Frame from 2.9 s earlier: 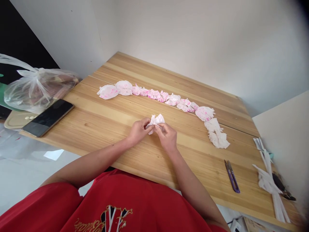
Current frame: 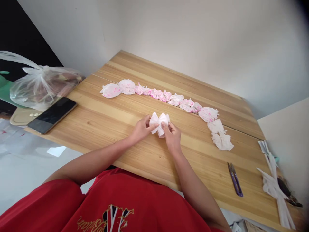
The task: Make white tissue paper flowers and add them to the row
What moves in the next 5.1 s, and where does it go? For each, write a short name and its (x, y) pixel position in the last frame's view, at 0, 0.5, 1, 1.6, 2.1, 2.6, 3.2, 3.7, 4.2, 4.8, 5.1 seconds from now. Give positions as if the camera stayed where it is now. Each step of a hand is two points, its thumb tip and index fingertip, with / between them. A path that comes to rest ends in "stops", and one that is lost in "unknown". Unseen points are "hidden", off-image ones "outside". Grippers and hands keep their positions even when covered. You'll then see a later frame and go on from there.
left hand: (158, 123)/(155, 122) (155, 123)/(155, 118) (156, 127)/(158, 123) (153, 122)/(154, 121) (152, 126)/(157, 124) (159, 125)/(157, 128) (156, 126)/(154, 130) (157, 126)/(153, 131) (156, 127)/(156, 132) (157, 126)/(158, 129) (158, 125)/(157, 130)
right hand: (163, 123)/(163, 129) (161, 124)/(161, 128) (161, 124)/(162, 130) (169, 122)/(163, 125) (163, 127)/(161, 122) (164, 127)/(159, 123) (164, 125)/(159, 122) (162, 126)/(158, 123) (159, 127)/(158, 125) (162, 126)/(159, 127) (162, 126)/(159, 126)

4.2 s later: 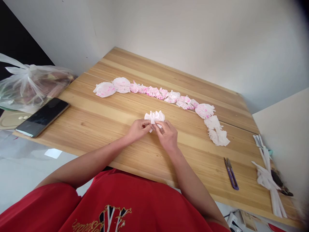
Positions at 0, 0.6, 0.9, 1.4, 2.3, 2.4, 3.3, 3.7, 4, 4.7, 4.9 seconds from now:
left hand: (152, 125)/(152, 130) (154, 124)/(154, 128) (154, 124)/(154, 128) (152, 123)/(151, 127) (151, 120)/(152, 121) (154, 123)/(151, 124) (152, 122)/(151, 126) (153, 122)/(148, 129) (156, 125)/(149, 129) (151, 122)/(150, 124) (151, 122)/(151, 123)
right hand: (155, 125)/(154, 123) (159, 124)/(156, 125) (159, 124)/(156, 125) (159, 122)/(158, 119) (160, 122)/(158, 120) (159, 123)/(157, 120) (164, 120)/(162, 116) (162, 121)/(159, 126) (160, 123)/(156, 129) (162, 121)/(160, 126) (163, 121)/(162, 125)

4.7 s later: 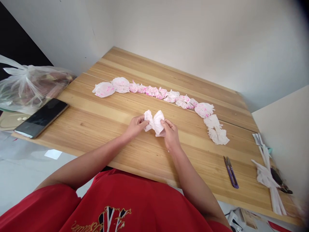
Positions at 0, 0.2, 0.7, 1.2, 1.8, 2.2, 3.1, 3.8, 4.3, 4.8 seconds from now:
white tissue paper flower: (154, 122) (154, 122) (155, 122) (158, 122) (158, 125) (155, 121) (157, 120) (154, 115) (152, 119) (150, 114)
small white tissue scrap: hidden hidden hidden hidden hidden hidden hidden hidden (176, 119) (192, 116)
left hand: (150, 122)/(150, 124) (151, 122)/(151, 123) (150, 122)/(150, 124) (151, 123)/(153, 118) (156, 129)/(155, 127) (151, 126)/(149, 129) (156, 125)/(152, 131) (153, 121)/(150, 126) (146, 121)/(145, 126) (144, 117)/(144, 123)
right hand: (161, 120)/(160, 125) (162, 120)/(161, 125) (162, 120)/(160, 124) (163, 120)/(161, 122) (161, 121)/(159, 125) (160, 124)/(156, 120) (167, 120)/(161, 116) (164, 120)/(162, 123) (175, 118)/(173, 125) (192, 113)/(189, 114)

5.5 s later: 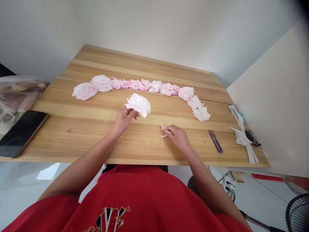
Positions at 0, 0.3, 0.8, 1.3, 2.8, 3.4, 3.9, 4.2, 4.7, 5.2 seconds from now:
white tissue paper flower: (139, 105) (139, 105) (138, 104) (133, 101) (137, 102) (137, 104) (143, 107) (141, 108) (148, 118) (152, 116)
small white tissue scrap: (165, 128) (187, 133) (148, 123) (143, 127) (206, 129) (203, 126) hidden hidden hidden hidden
left hand: (137, 110)/(137, 114) (138, 111)/(139, 115) (140, 112)/(141, 116) (137, 108)/(136, 112) (139, 110)/(138, 114) (140, 111)/(139, 115) (144, 114)/(142, 118) (141, 115)/(142, 120) (144, 122)/(144, 128) (147, 122)/(146, 128)
right hand: (167, 130)/(164, 130) (191, 129)/(190, 128) (155, 122)/(151, 112) (147, 128)/(145, 126) (197, 152)/(195, 154) (207, 132)/(204, 129) (199, 186)/(196, 188) (153, 128)/(151, 118) (139, 123)/(138, 122) (146, 112)/(143, 122)

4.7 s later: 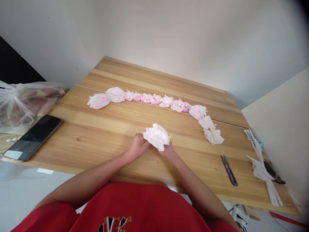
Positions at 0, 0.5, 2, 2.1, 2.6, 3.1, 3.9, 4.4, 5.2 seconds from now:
white tissue paper flower: (157, 137) (161, 135) (155, 136) (154, 137) (154, 132) (154, 131) (154, 130) (158, 136) (164, 138)
left hand: (152, 141)/(151, 146) (155, 141)/(154, 147) (148, 141)/(148, 147) (147, 141)/(147, 146) (149, 138)/(149, 142) (152, 135)/(146, 142) (151, 134)/(145, 141) (155, 141)/(153, 144) (158, 144)/(152, 149)
right hand: (147, 142)/(146, 140) (156, 132)/(151, 140) (153, 139)/(155, 139) (153, 139)/(155, 141) (158, 135)/(157, 137) (157, 135)/(156, 138) (156, 135)/(155, 135) (148, 144)/(149, 136) (154, 138)/(152, 135)

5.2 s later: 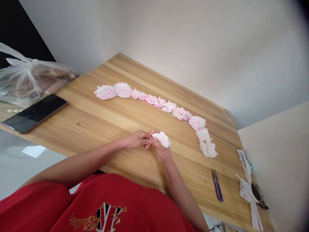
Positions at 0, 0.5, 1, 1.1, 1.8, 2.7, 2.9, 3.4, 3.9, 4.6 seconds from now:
white tissue paper flower: (162, 139) (164, 137) (160, 140) (160, 142) (160, 143) (154, 132) (156, 133) (155, 135) (153, 131) (152, 137)
left hand: (155, 143)/(147, 147) (158, 146)/(149, 149) (158, 147)/(152, 154) (157, 148)/(152, 155) (155, 147)/(152, 150) (152, 133)/(150, 136) (150, 132)/(151, 135) (151, 132)/(149, 137) (150, 132)/(151, 132) (149, 132)/(149, 134)
right hand: (152, 137)/(150, 134) (162, 132)/(157, 138) (166, 130)/(160, 128) (167, 129)/(161, 129) (170, 127)/(163, 137) (152, 139)/(153, 131) (153, 137)/(153, 135) (154, 137)/(153, 138) (155, 136)/(154, 137) (154, 137)/(152, 135)

